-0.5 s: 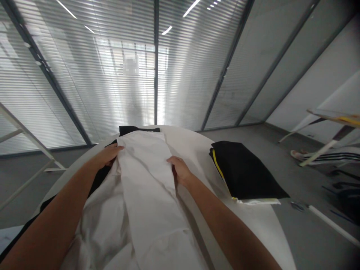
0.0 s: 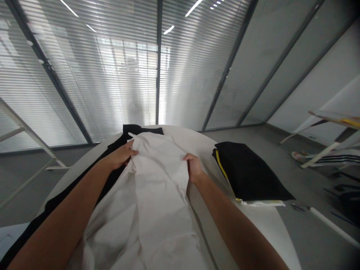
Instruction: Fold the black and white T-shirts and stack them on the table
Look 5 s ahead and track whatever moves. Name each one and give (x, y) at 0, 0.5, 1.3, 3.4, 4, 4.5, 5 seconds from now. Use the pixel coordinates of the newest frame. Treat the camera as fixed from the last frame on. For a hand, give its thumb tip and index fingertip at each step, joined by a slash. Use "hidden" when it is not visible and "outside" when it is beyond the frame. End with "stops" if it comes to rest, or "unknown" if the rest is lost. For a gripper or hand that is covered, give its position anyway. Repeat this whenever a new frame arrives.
white T-shirt: (151, 206) (152, 207) (153, 203) (168, 196) (175, 205) (180, 218) (181, 218)
left hand: (140, 154)/(142, 145) (137, 150)/(134, 150) (141, 148)/(139, 154) (160, 160)/(159, 164) (151, 194)/(143, 196) (154, 227)/(155, 211) unknown

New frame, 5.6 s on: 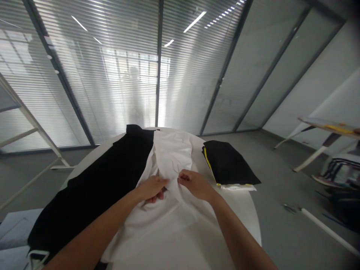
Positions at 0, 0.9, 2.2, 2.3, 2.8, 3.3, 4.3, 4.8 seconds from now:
white T-shirt: (169, 194) (171, 191) (166, 190) (166, 190) (168, 197) (163, 201) (166, 191) (166, 190)
left hand: (171, 179)/(164, 192) (168, 177)/(167, 168) (154, 165)/(158, 155) (152, 164)/(156, 151) (145, 166)/(149, 161) (130, 214)/(129, 220) (151, 181)/(148, 166) (161, 157)/(151, 154)
right hand: (179, 179)/(181, 182) (183, 171)/(185, 177) (187, 176)/(192, 165) (181, 185)/(189, 168) (209, 208)/(195, 192) (205, 249)/(197, 236) (191, 220)/(191, 182) (188, 158)/(191, 155)

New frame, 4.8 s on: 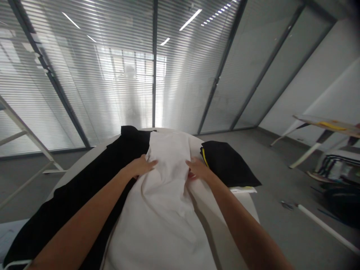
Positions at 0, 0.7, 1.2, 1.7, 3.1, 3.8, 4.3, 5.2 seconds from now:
white T-shirt: (163, 197) (162, 186) (163, 183) (163, 180) (164, 176) (162, 182) (162, 184) (162, 186)
left hand: (157, 161)/(146, 158) (153, 143)/(152, 149) (156, 141)/(152, 146) unknown
right hand: (185, 161)/(189, 158) (184, 147)/(187, 143) unknown

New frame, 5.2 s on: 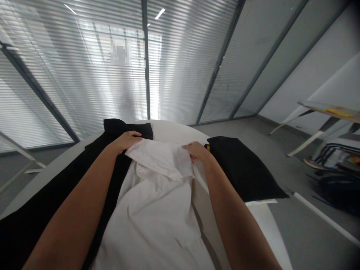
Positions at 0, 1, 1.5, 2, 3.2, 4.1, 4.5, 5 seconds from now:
white T-shirt: (156, 199) (157, 193) (156, 194) (158, 186) (157, 193) (157, 196) (155, 202) (154, 207)
left hand: (144, 139)/(143, 136) (136, 135)/(131, 131) (141, 142)/(139, 141) (141, 136)/(137, 132) (138, 184)/(130, 188) (129, 204)/(111, 213) (114, 244)/(96, 248) outside
right hand: (183, 147)/(185, 151) (179, 146)/(179, 143) (178, 145)/(176, 146) (182, 140)/(183, 131) (185, 183)/(188, 175) (196, 200)/(196, 201) (186, 212)/(194, 211) (199, 243)/(202, 233)

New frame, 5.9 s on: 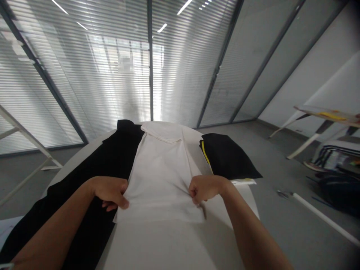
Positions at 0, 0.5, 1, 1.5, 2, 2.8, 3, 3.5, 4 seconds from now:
white T-shirt: (160, 175) (160, 176) (159, 176) (158, 177) (158, 177) (158, 182) (159, 194) (161, 198) hidden
left hand: (125, 208)/(112, 208) (117, 215)/(112, 213) (128, 188)/(122, 202) (126, 201)/(105, 211) (127, 203)/(111, 204) (136, 186)/(115, 194) (131, 200)/(108, 205) (138, 184)/(118, 196) (139, 146)/(140, 147)
right hand: (198, 204)/(199, 204) (190, 201)/(200, 205) (191, 224)/(194, 208) (194, 213)/(203, 219) (198, 220)/(206, 226) (184, 182)/(193, 189) (188, 194)/(201, 199) (190, 187)/(202, 193) unknown

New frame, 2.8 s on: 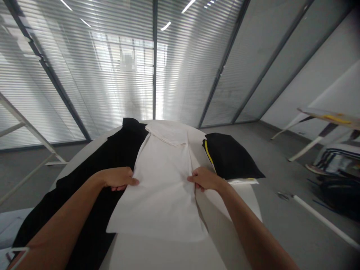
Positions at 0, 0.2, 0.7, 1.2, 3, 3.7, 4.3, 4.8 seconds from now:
white T-shirt: (163, 178) (164, 191) (166, 194) hidden (167, 180) (166, 175) stops
left hand: (141, 182)/(121, 188) (137, 195)/(116, 199) (144, 180)/(124, 191) (143, 143)/(144, 145) (155, 135)/(150, 138) (152, 135)/(151, 136) (152, 136)/(152, 134) (153, 134)/(153, 132)
right hand: (187, 179)/(196, 187) (192, 191)/(204, 196) (193, 185)/(205, 190) unknown

